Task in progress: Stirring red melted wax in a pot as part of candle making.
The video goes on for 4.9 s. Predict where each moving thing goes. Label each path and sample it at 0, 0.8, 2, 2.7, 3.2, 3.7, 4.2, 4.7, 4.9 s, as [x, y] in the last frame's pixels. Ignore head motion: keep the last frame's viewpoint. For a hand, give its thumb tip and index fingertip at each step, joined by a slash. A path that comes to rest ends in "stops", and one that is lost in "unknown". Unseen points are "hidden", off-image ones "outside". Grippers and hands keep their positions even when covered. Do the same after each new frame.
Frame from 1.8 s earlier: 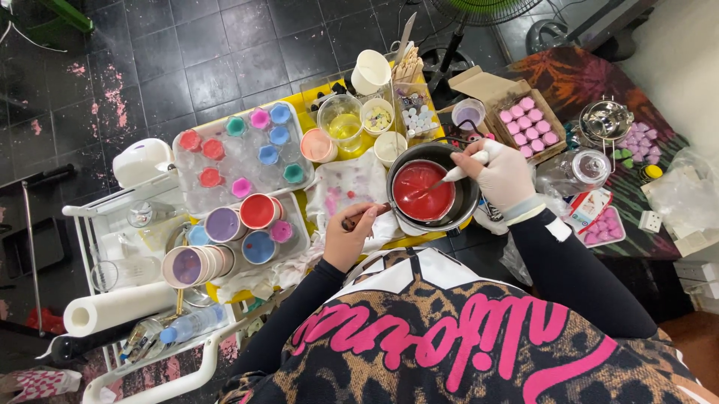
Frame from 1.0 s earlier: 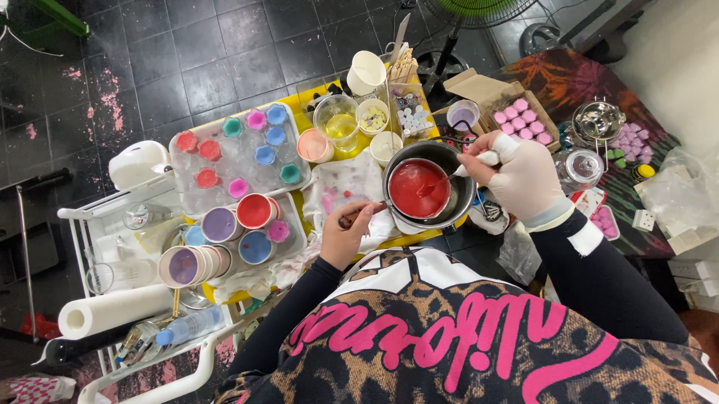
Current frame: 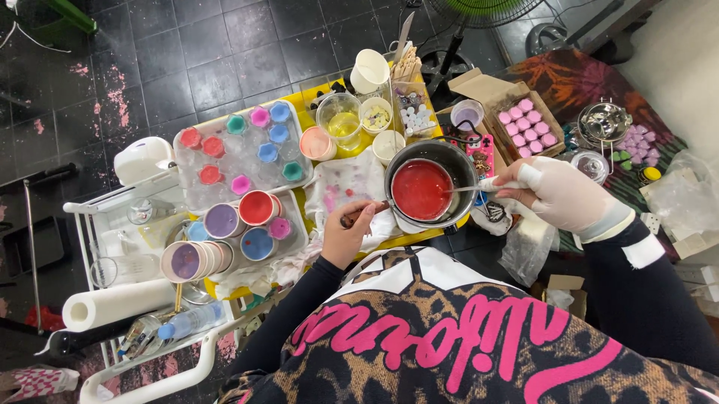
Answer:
white-handled metal stirring spoon: [483, 186] [456, 160] [466, 169] [464, 183] [467, 184] [454, 183] [461, 191] [465, 197] [459, 213]
right hand: [502, 198]/[501, 183] [463, 167]/[464, 154] [470, 162]/[476, 159] [459, 177]/[473, 177] [463, 180]/[472, 179] [456, 178]/[461, 179] [463, 182]/[469, 183] [467, 193]/[477, 193] [456, 208]/[468, 212]

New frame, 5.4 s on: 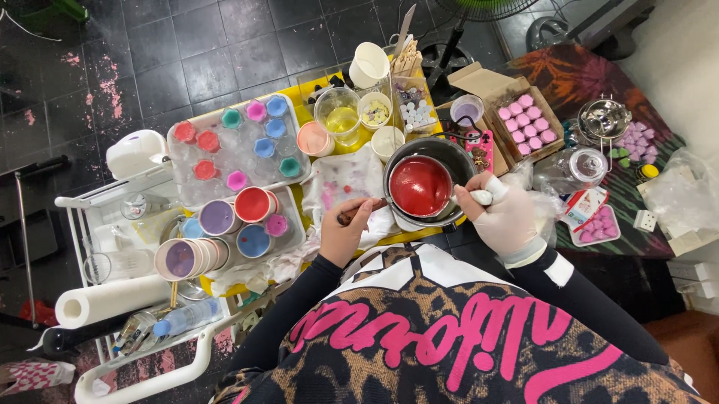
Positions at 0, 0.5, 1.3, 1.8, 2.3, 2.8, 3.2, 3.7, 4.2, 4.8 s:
white-handled metal stirring spoon: [457, 199] [464, 182] [463, 179] [464, 174] [466, 181] stops
right hand: [458, 191]/[468, 194] [471, 173]/[476, 173] [471, 172]/[475, 173] [475, 168]/[479, 167] [477, 169]/[482, 169] [475, 176]/[479, 176] [477, 176]/[481, 178] [471, 179]/[477, 181] [476, 174]/[481, 176] [472, 181]/[476, 175]

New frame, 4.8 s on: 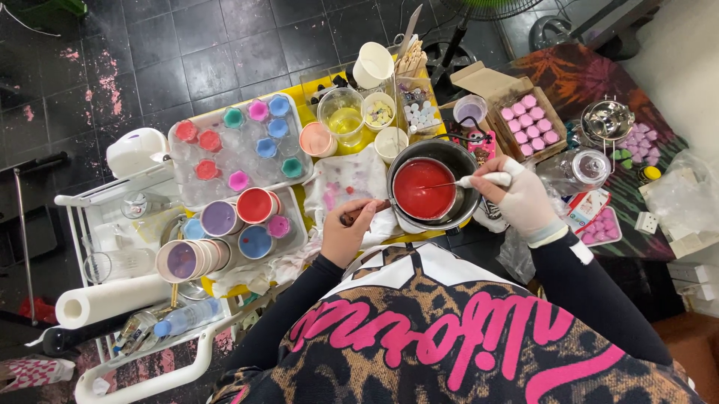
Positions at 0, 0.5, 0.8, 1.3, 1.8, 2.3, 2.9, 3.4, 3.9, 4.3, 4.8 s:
white-handled metal stirring spoon: [465, 182] [488, 184] [469, 187] [481, 180] [478, 185] [477, 178] [477, 190] [466, 195] [467, 181] [467, 180] [469, 171]
right hand: [475, 181]/[478, 175] [504, 192]/[505, 181] [481, 182]/[485, 180] [497, 177]/[501, 171] [494, 198]/[497, 188] [493, 177]/[495, 166] [484, 184]/[488, 183] [470, 191]/[476, 189] [469, 177]/[479, 174] [469, 178]/[480, 172] [470, 170]/[481, 166]

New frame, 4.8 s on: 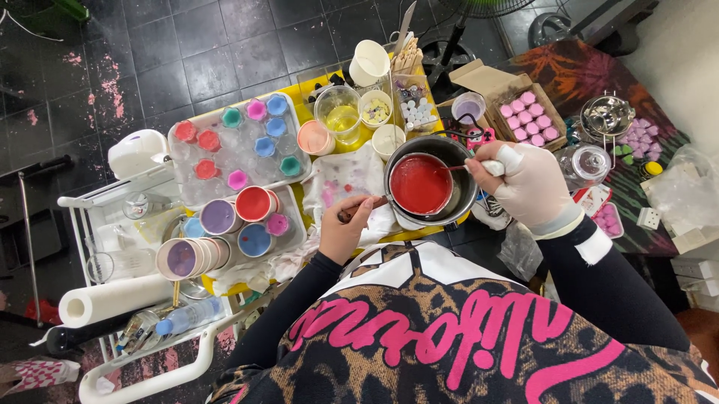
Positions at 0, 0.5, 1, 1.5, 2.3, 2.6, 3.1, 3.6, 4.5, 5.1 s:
white-handled metal stirring spoon: [466, 167] [466, 186] [458, 180] [455, 167] [451, 146] [460, 159] [453, 163] [457, 160] [460, 174] [432, 147]
right hand: [467, 166]/[477, 162] [466, 178]/[477, 177] [463, 176]/[469, 172] [459, 173]/[465, 164] [459, 146]/[460, 138] [463, 158]/[470, 151] [453, 163]/[461, 159] [459, 162]/[466, 156] [465, 168]/[470, 165] [441, 154]/[440, 139]

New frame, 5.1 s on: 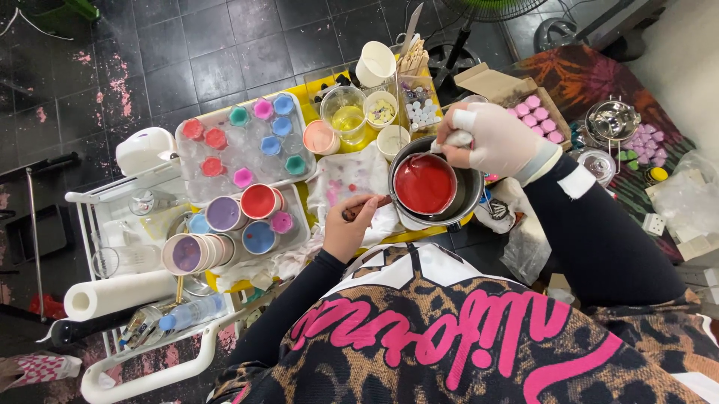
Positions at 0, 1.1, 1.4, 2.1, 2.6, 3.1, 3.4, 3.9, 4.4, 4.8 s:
white-handled metal stirring spoon: [436, 148] [455, 158] [463, 159] [470, 168] [469, 186] [462, 165] [438, 160] [419, 134] [421, 137] [431, 149]
right hand: [445, 155]/[445, 140] [457, 158]/[462, 147] [467, 159]/[469, 150] [473, 161]/[480, 157] [472, 177]/[480, 173] [471, 161]/[479, 152] [447, 165]/[448, 148] [422, 129]/[420, 119] [422, 130]/[426, 119] [432, 148]/[437, 135]

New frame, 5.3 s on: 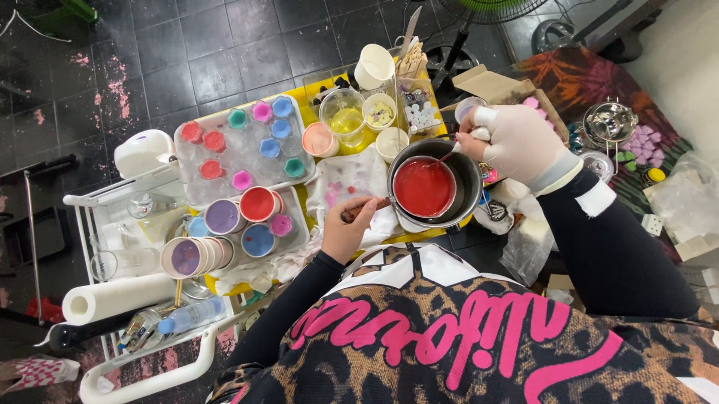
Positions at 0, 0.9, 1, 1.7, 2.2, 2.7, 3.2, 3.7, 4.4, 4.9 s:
white-handled metal stirring spoon: [456, 148] [467, 150] [474, 163] [458, 182] [466, 184] [462, 174] [461, 171] stops
right hand: [458, 145]/[462, 136] [473, 146]/[476, 143] [478, 153]/[482, 152] [459, 183]/[463, 179] [471, 182]/[474, 176] [472, 171]/[472, 168] [473, 165]/[472, 163] [470, 165]/[470, 165] [464, 170]/[464, 168] [465, 165]/[463, 164]

